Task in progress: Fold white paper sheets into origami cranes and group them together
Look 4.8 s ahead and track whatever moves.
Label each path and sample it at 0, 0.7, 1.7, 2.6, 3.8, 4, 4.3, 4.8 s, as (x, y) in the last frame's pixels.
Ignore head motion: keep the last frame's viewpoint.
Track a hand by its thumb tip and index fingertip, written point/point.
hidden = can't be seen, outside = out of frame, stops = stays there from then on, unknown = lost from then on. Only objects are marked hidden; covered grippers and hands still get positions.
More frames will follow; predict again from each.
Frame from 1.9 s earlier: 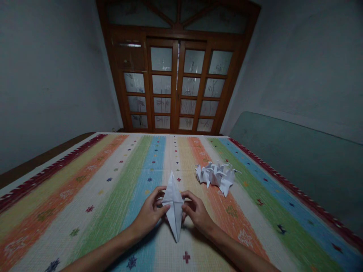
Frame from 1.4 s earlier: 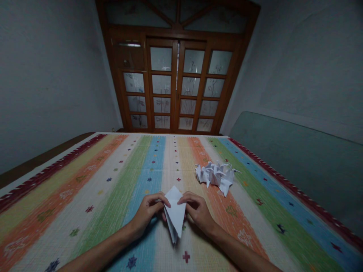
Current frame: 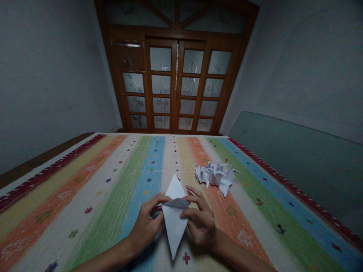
white folded origami paper: (175, 214) (176, 207) (173, 209) (173, 206) stops
left hand: (172, 208)/(174, 207) (171, 204)/(171, 195) (166, 204)/(165, 200) (165, 204)/(167, 195) (170, 216)/(171, 211) (170, 209)/(170, 211) (170, 206)/(167, 207) (169, 202)/(167, 202)
right hand: (188, 218)/(180, 219) (182, 202)/(185, 196) (181, 204)/(179, 195) (184, 203)/(178, 196) (179, 214)/(176, 215) (179, 210)/(178, 213) (181, 210)/(179, 206) (182, 210)/(180, 210)

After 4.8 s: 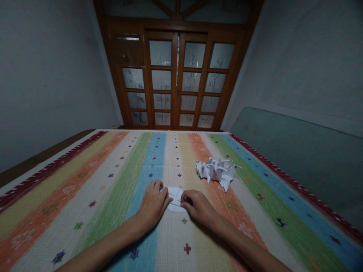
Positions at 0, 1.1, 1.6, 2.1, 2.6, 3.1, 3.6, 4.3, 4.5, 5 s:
left hand: (170, 196)/(168, 197) (166, 198)/(168, 196) (159, 192)/(162, 191) (167, 191)/(169, 191) (171, 200)/(173, 197) (172, 201)/(175, 202) (172, 201)/(179, 197) (174, 202)/(176, 203) (175, 204)/(176, 203) (177, 206)/(184, 201)
right hand: (183, 204)/(181, 204) (193, 212)/(191, 212) (192, 214)/(190, 211) (192, 213)/(190, 211) (188, 205)/(180, 192) (186, 199)/(183, 195) (187, 199)/(183, 201) (185, 205)/(182, 203) (184, 206)/(182, 203) (184, 203)/(179, 202)

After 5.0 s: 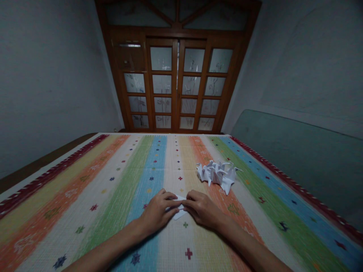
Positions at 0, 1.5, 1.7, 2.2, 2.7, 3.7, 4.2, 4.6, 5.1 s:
left hand: (178, 210)/(185, 205) (174, 212)/(181, 210) (174, 213)/(180, 210) (173, 212)/(180, 210) (174, 212)/(181, 207) (174, 199)/(175, 202) (171, 217)/(179, 207) (168, 209)/(177, 204) (166, 205)/(174, 199)
right hand: (185, 207)/(181, 205) (201, 204)/(200, 207) (197, 204)/(194, 202) (196, 205)/(197, 209) (198, 208)/(197, 210) (190, 202)/(188, 203) (193, 205)/(188, 204) (193, 210)/(189, 206) (191, 201)/(188, 202)

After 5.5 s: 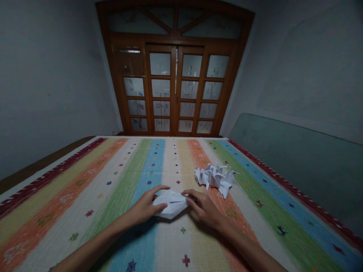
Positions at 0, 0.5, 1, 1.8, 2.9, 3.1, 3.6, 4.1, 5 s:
white folded origami paper: (171, 204) (174, 208) (175, 207) (174, 206) (177, 205) (176, 205) (178, 208) stops
left hand: (166, 206)/(169, 190) (166, 204)/(170, 198) (170, 221)/(171, 216) (168, 211)/(167, 214) (173, 209)/(172, 206) (172, 209)/(175, 197) (174, 208)/(176, 209) stops
right hand: (187, 201)/(181, 198) (186, 208)/(181, 201) (185, 213)/(184, 212) (186, 206)/(184, 208) (185, 203)/(182, 203) (185, 203)/(182, 203) (186, 206)/(181, 209) (185, 208)/(184, 209) (191, 209)/(191, 209)

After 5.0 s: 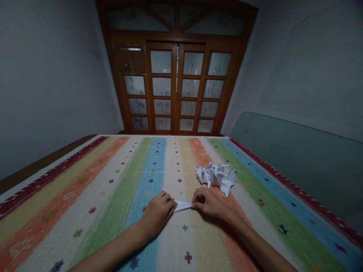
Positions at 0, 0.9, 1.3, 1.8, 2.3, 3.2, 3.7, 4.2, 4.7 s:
left hand: (175, 206)/(177, 207) (175, 209)/(178, 210) (174, 213)/(176, 208) (171, 203)/(175, 204) (170, 206)/(175, 204) (175, 201)/(170, 199) (176, 207)/(172, 188) (179, 205)/(178, 205) (177, 204)/(179, 207)
right hand: (193, 207)/(193, 207) (195, 206)/(193, 208) (189, 209)/(188, 206) (188, 206)/(187, 208) (186, 209)/(186, 208) (175, 208)/(180, 200) (178, 206)/(178, 199) (178, 206)/(179, 200) (178, 206)/(179, 208)

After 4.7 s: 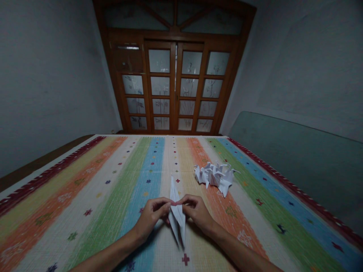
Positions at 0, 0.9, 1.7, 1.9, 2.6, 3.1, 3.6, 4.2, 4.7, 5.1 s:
white folded origami paper: (176, 210) (176, 205) (174, 194) (173, 197) (175, 203) (174, 205) (175, 206) (173, 211) (171, 211) (172, 206)
left hand: (175, 205)/(176, 208) (171, 206)/(176, 204) (173, 203)/(171, 204) (174, 205)/(169, 197) (175, 206)/(175, 208) (172, 211)/(174, 213) (176, 210)/(177, 212) (173, 213)/(176, 213) (170, 214)/(171, 218) (171, 211)/(173, 203)
right hand: (176, 207)/(177, 208) (179, 206)/(177, 204) (184, 208)/(176, 206) (181, 207)/(177, 205) (177, 204)/(176, 206) (178, 209)/(178, 213) (176, 208)/(178, 211) (177, 216)/(172, 219) (176, 222)/(171, 215) (177, 213)/(174, 212)

